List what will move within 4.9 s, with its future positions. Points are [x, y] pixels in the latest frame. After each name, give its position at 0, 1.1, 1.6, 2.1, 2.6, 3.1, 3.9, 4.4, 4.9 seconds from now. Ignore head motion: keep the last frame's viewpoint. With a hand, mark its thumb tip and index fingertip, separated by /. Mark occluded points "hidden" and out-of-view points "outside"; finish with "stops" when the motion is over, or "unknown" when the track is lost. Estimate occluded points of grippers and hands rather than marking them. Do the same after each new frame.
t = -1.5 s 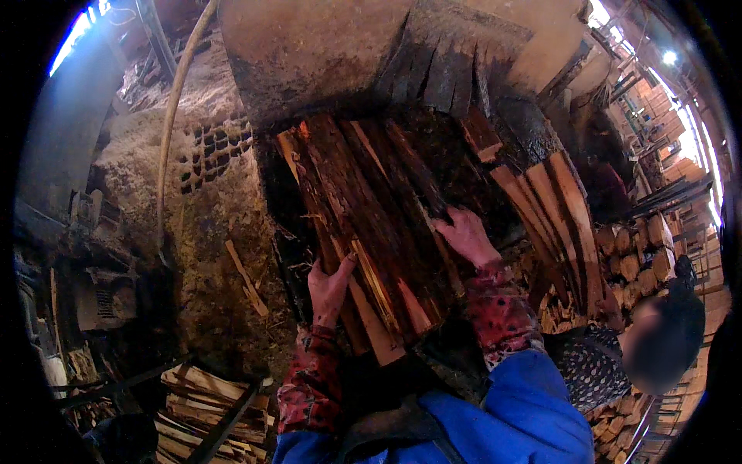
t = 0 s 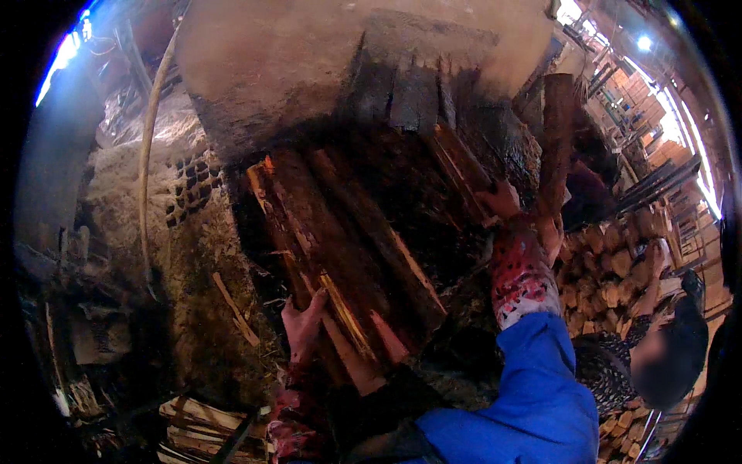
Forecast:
bundle of bark-covered wood slabs: [327, 261] [327, 256] [328, 260] [328, 261] [329, 261] [329, 262] [334, 260] [326, 266] [319, 326]
pale flat wood plank: hidden hidden [476, 201] [472, 201] [397, 192] [397, 206] [389, 209] [380, 220] [384, 294]
reddish bark slab with orange patch: [466, 174] [365, 246] [368, 249] [368, 249] [368, 249] [368, 249] [374, 245] [366, 258] [360, 324]
dark narrow bark slab: [377, 226] [377, 226] [402, 211] [402, 222] hidden hidden hidden hidden hidden
left hand: [315, 293]/[312, 287] [319, 289]/[317, 281] [320, 290]/[316, 282] [318, 290]/[314, 282] [318, 290]/[313, 284] [322, 291]/[315, 284] [324, 289]/[320, 283] [323, 299]/[316, 293] [299, 367]/[297, 359]
right hand: [479, 195]/[492, 190] [414, 322]/[420, 301] [440, 272]/[454, 255] [488, 263]/[508, 240] [437, 258]/[449, 243] [420, 244]/[432, 238] [414, 241]/[419, 240] [399, 258]/[407, 259] [401, 338]/[404, 331]

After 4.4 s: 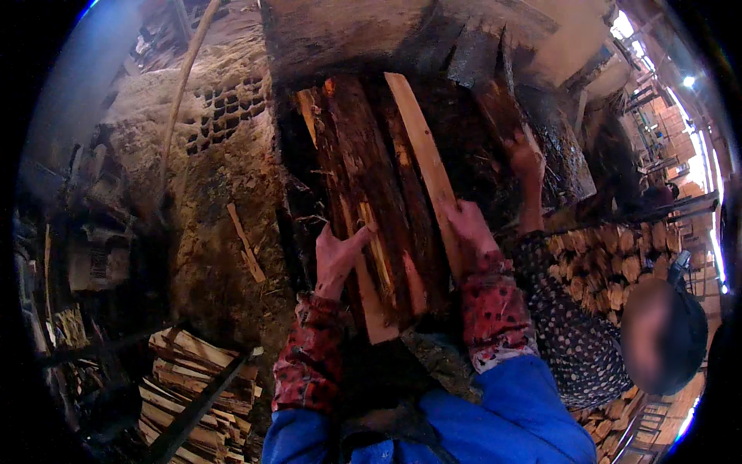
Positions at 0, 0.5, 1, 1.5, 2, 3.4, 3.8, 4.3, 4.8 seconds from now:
bundle of bark-covered wood slabs: [369, 197] [349, 257] [344, 260] [334, 286] [336, 292] [333, 411] [375, 449] outside outside
pale flat wood plank: [429, 165] [420, 236] [410, 237] [388, 249] [385, 248] [315, 379] [333, 406] outside outside
reddish bark slab with orange patch: [412, 195] [393, 261] [383, 253] [364, 273] [362, 278] [326, 400] [360, 441] outside outside
left hand: [364, 226]/[354, 222] [322, 296]/[316, 290] [319, 283]/[316, 288] [332, 317]/[333, 311] [335, 335]/[334, 322] [337, 429]/[347, 411] outside/[392, 458] outside outside
right hand: [441, 204]/[446, 209] [427, 285]/[430, 280] [410, 270]/[399, 269] [406, 279]/[387, 275] [403, 280]/[393, 275] [327, 377]/[338, 372] [345, 402]/[355, 395] outside outside

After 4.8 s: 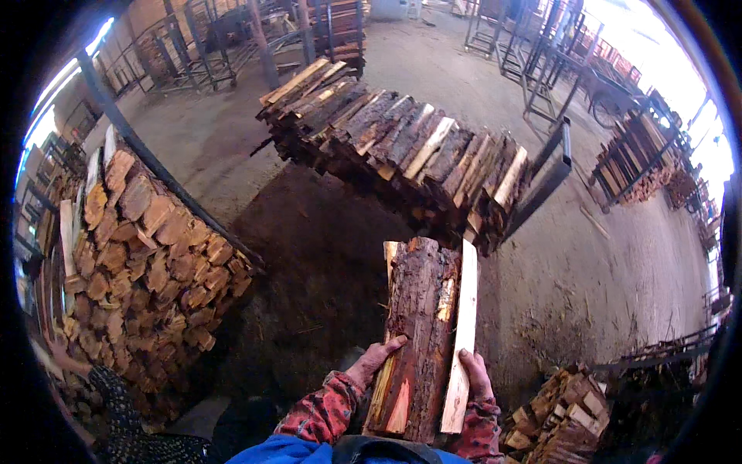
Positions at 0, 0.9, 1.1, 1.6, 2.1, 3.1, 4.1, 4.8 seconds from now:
bundle of bark-covered wood slabs: [415, 334] [325, 183] [323, 165] [318, 138] [323, 108] [334, 115] stops
pale flat wood plank: [464, 334] [368, 175] [360, 160] [346, 133] [348, 115] [351, 122] stops
reddish bark slab with orange patch: [441, 334] [345, 177] [340, 161] [332, 134] [334, 107] [343, 122] hidden hidden
left hand: [404, 341]/[407, 352] [312, 186]/[320, 199] [309, 168]/[316, 180] [307, 141]/[311, 150] [310, 105]/[311, 113] [301, 155]/[291, 149] [327, 203]/[323, 202] [379, 218]/[374, 215]
right hand: [462, 355]/[454, 358] [363, 186]/[368, 197] [356, 167]/[360, 179] [343, 135]/[347, 148] [336, 118]/[340, 129] [341, 161]/[353, 157] [339, 299]/[340, 304] [356, 309]/[353, 312]

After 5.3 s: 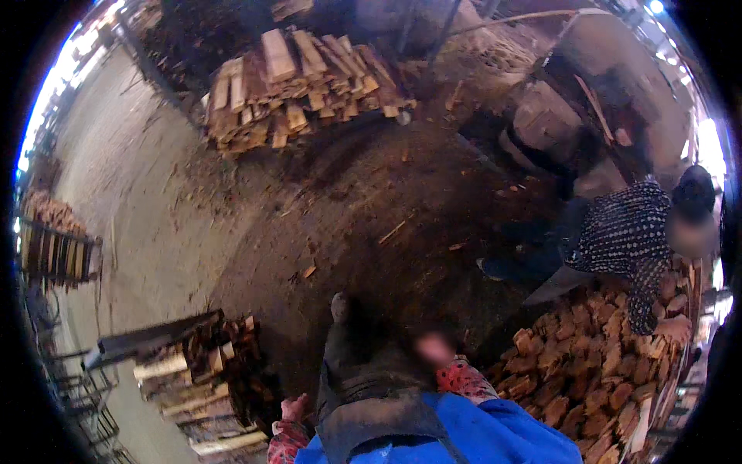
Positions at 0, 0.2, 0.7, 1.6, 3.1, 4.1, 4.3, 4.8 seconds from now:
small bunch of wood slats and bark strips: hidden hidden [586, 107] [586, 107] [586, 107] [586, 107] [582, 113] [573, 120]
left hand: [302, 393]/[303, 398] [287, 340]/[287, 348] [312, 260]/[305, 267] [362, 166]/[356, 172] [423, 111]/[416, 114] [556, 99]/[551, 102] [560, 105]/[555, 109] [572, 108]/[567, 112]
right hand: [412, 342]/[417, 347] [410, 326]/[413, 329] [424, 312]/[423, 311] [453, 234]/[452, 239] [558, 121]/[564, 124] [588, 123]/[595, 124] [593, 135]/[600, 136] [591, 133]/[597, 140]

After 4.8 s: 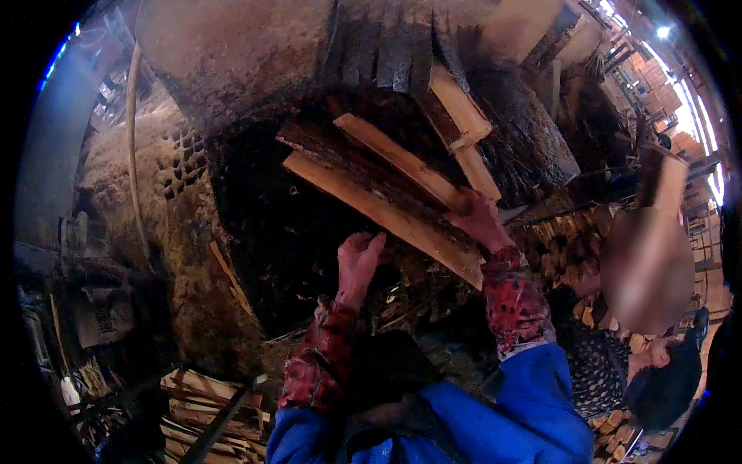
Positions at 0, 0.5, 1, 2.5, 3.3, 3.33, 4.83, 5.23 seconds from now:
small bunch of wood slats and bark strips: [388, 200] [377, 193] [355, 209] [348, 208] [340, 242] [340, 241] [321, 233] [320, 230]
narrow pale wood slat: [475, 172] [475, 172] [475, 172] [475, 172] [475, 172] [475, 172] [399, 192] [324, 208]
left hand: [383, 238]/[377, 237] [384, 216]/[376, 215] [348, 231]/[347, 224] [333, 256]/[309, 235] [343, 267]/[324, 261] [343, 266]/[322, 259] [317, 241]/[300, 239] [320, 242]/[301, 240]
right hand: [445, 217]/[455, 188] [427, 228]/[442, 184] [391, 261]/[415, 220] [358, 287]/[390, 252] [367, 330]/[376, 294] [366, 330]/[375, 294] [447, 267]/[452, 242] [383, 278]/[381, 256]

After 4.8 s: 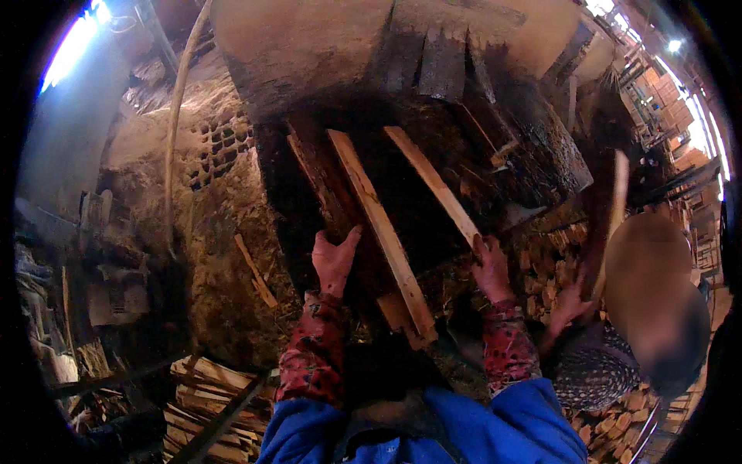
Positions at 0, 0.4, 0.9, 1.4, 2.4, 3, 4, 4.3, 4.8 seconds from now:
small bunch of wood slats and bark strips: [354, 226] [354, 223] [349, 215] [346, 225] [354, 230] [348, 240] [355, 238] [347, 234] [340, 233]
narrow pale wood slat: [435, 186] [374, 193] [369, 188] [364, 201] [372, 205] [372, 214] [387, 224] [386, 220] [383, 214]
short dark bark strip: hidden hidden hidden hidden hidden [425, 206] [425, 206] [366, 229] [357, 242]
left hand: [354, 231]/[334, 230] [354, 233]/[334, 232] [358, 232]/[342, 232] [360, 249]/[348, 247] [351, 246]/[335, 246] [345, 250]/[335, 246] [352, 247]/[339, 245] [348, 246]/[340, 246] [363, 247]/[340, 248]
right hand: [470, 262]/[476, 239] [414, 267]/[412, 247] [393, 268]/[402, 238] [394, 288]/[401, 260] [387, 291]/[398, 260] [405, 270]/[416, 244] [440, 280]/[458, 252] [402, 298]/[417, 265] [388, 308]/[398, 280]

